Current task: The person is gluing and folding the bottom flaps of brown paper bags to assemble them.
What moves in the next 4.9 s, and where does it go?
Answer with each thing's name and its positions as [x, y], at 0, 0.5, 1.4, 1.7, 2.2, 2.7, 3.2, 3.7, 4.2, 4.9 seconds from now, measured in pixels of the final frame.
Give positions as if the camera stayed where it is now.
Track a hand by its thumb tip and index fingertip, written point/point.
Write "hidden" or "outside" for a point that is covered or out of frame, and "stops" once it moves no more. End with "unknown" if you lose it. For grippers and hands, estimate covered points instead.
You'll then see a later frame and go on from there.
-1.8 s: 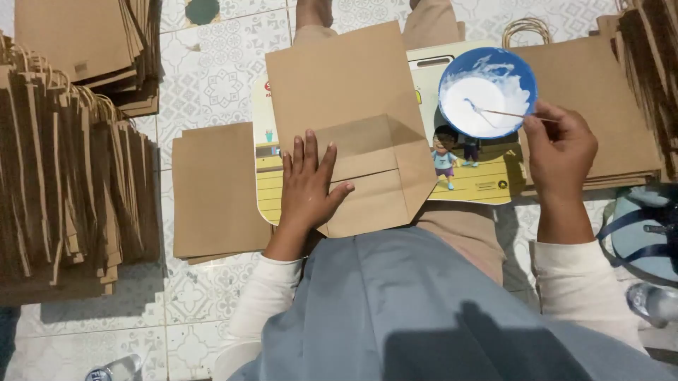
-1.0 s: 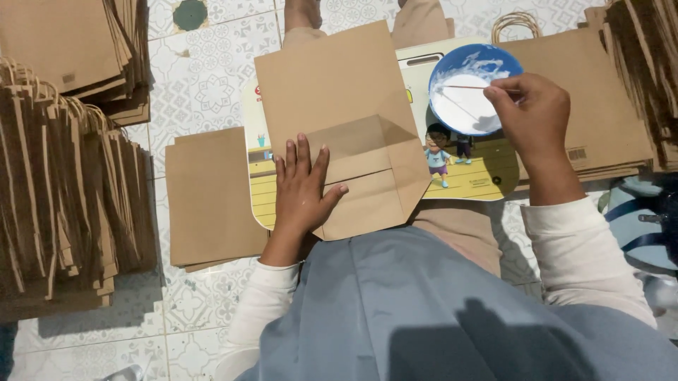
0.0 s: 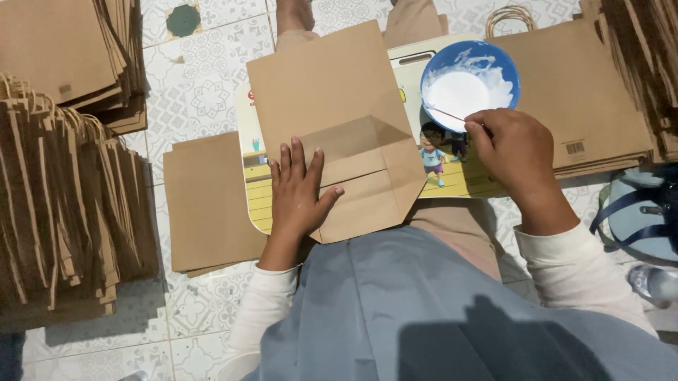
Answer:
thin glue applicator stick: [461, 120] [460, 103] [458, 120] [454, 129] [463, 125] [461, 124] [459, 122] [460, 118] [435, 140] [407, 138]
right hand: [474, 126]/[474, 123] [474, 106]/[472, 105] [468, 124]/[470, 124] [461, 140]/[464, 134] [470, 129]/[472, 131] [471, 127]/[470, 129] [468, 130]/[465, 127] [470, 127]/[468, 124] [446, 149]/[445, 144] [410, 143]/[413, 139]

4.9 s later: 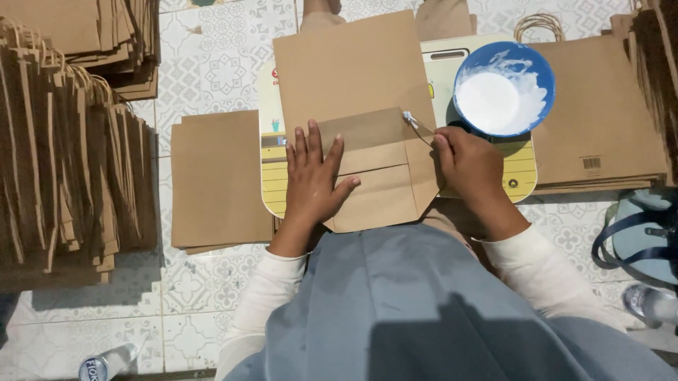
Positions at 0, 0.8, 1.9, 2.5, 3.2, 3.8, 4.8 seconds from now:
thin glue applicator stick: [432, 132] [438, 157] [433, 131] [451, 143] [454, 149] [430, 131] [439, 153]
left hand: [360, 180]/[339, 139] [359, 179]/[339, 138] [359, 179]/[339, 139] [359, 180]/[338, 139] [359, 180]/[339, 139] [335, 166]/[299, 127] [324, 163]/[296, 132]
right hand: [436, 138]/[438, 134] [447, 158]/[450, 152] [438, 136]/[441, 133] [457, 153]/[459, 146] [462, 157]/[463, 152] [437, 136]/[436, 133] [445, 154]/[449, 149]

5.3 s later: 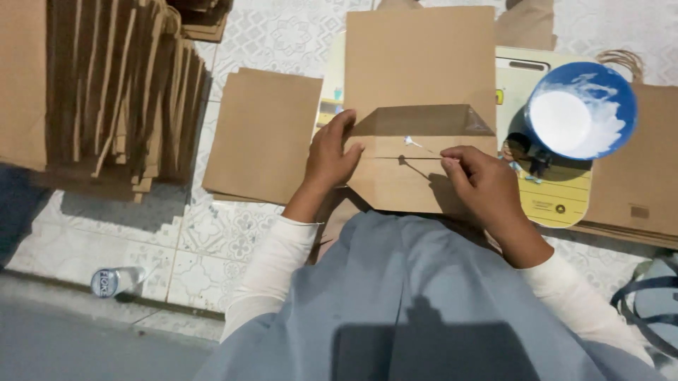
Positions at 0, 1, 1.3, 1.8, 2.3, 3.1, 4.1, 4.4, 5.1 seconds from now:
thin glue applicator stick: [436, 153] [379, 143] [385, 138] [390, 141] [378, 143] [397, 120] [387, 149] [399, 129] [510, 114]
left hand: [361, 151]/[352, 114] [361, 155]/[335, 104] [360, 155]/[332, 104] [360, 155]/[330, 102] [359, 156]/[330, 102] [361, 155]/[331, 101] [362, 154]/[331, 101] [362, 154]/[333, 100] [364, 152]/[341, 102]
right hand: [447, 164]/[444, 156] [386, 150]/[385, 141] [396, 147]/[394, 138] [400, 153]/[396, 141] [388, 153]/[386, 143] [406, 131]/[407, 124] [398, 158]/[394, 150] [409, 143]/[408, 132] [524, 133]/[524, 121]

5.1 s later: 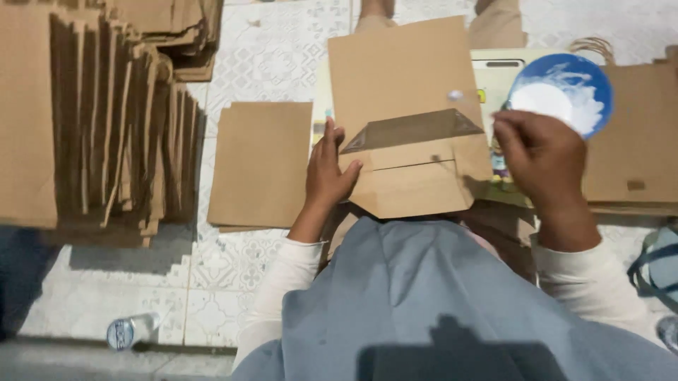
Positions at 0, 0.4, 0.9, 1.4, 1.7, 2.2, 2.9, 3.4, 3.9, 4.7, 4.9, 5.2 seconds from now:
brown paper bag with folded bottom flaps: [408, 121] [411, 111] [407, 117] [407, 110] [404, 110] [409, 109] [402, 111] [404, 107] [403, 105] [398, 115] stops
thin glue applicator stick: [487, 111] [578, 122] [569, 130] stops
left hand: [357, 165]/[328, 120] [360, 159]/[341, 119] [374, 124]/[368, 95] [394, 225]/[390, 163] [398, 224]/[391, 167] [400, 186]/[391, 144] [396, 130]/[375, 101] [390, 128]/[365, 99] [389, 128]/[365, 99] [388, 137]/[362, 107] [386, 142]/[365, 111] [382, 140]/[368, 112]
right hand: [503, 127]/[501, 116] [599, 124]/[607, 113] [456, 106]/[460, 78] [455, 184]/[458, 138] [453, 159]/[457, 124] [390, 125]/[390, 95] [424, 119]/[427, 89] [414, 125]/[423, 89] [410, 128]/[423, 90] [403, 127]/[416, 93] [407, 126]/[416, 96] [376, 130]/[374, 104]

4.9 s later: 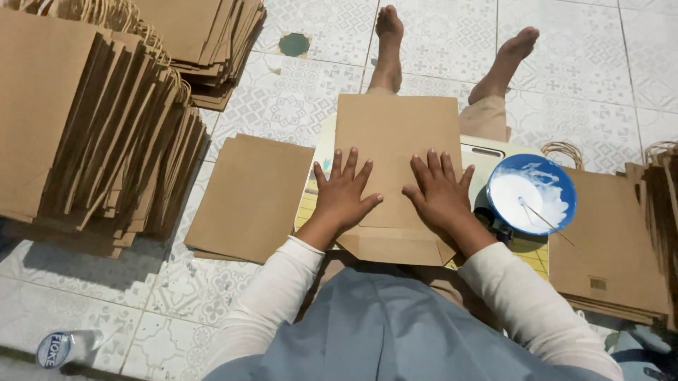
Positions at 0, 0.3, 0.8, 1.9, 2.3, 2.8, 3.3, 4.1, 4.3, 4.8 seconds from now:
brown paper bag with folded bottom flaps: [397, 174] [398, 176] [398, 176] [378, 167] [385, 171] [384, 179] stops
thin glue applicator stick: [547, 222] [547, 222] [547, 222] [547, 222] [559, 215] [557, 203] [538, 204] [555, 218] [552, 218] [553, 213]
left hand: [383, 195]/[368, 165] [380, 193]/[370, 166] [364, 193]/[350, 167] [390, 232]/[368, 188] [441, 248]/[455, 210] [448, 234]/[448, 200] [453, 235]/[448, 202] [448, 234]/[447, 201] stops
right hand: [404, 185]/[416, 160] [376, 183]/[377, 160] [401, 183]/[406, 161] [581, 185]/[583, 176] [559, 213]/[572, 211] [569, 208]/[573, 205] [547, 206]/[546, 202] [568, 220]/[570, 219] stops

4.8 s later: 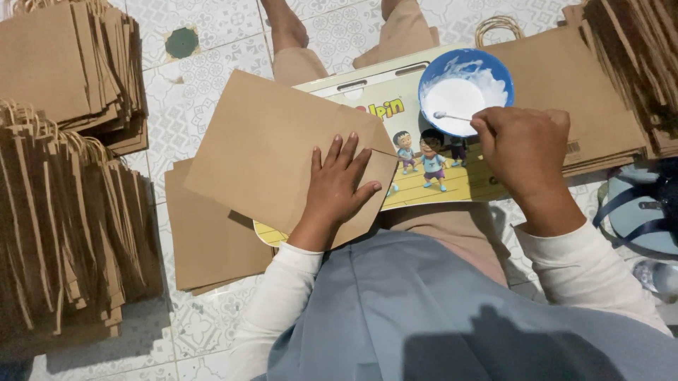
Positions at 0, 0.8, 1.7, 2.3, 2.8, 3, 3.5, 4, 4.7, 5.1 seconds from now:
brown paper bag with folded bottom flaps: [295, 159] [281, 160] stops
thin glue applicator stick: [469, 120] [408, 144] [405, 131] [405, 144] [402, 144] [404, 131] [406, 154] [413, 155] [414, 155] [400, 135]
left hand: [379, 185]/[367, 150] [375, 187]/[377, 167] stops
right hand: [480, 120]/[482, 122] [412, 156]/[407, 143] [410, 147]/[406, 135] [411, 159]/[404, 145] [406, 158]/[402, 146] [410, 144]/[407, 136] [412, 162]/[406, 153] [419, 162]/[414, 157] [421, 168]/[412, 156] [404, 147]/[398, 137]

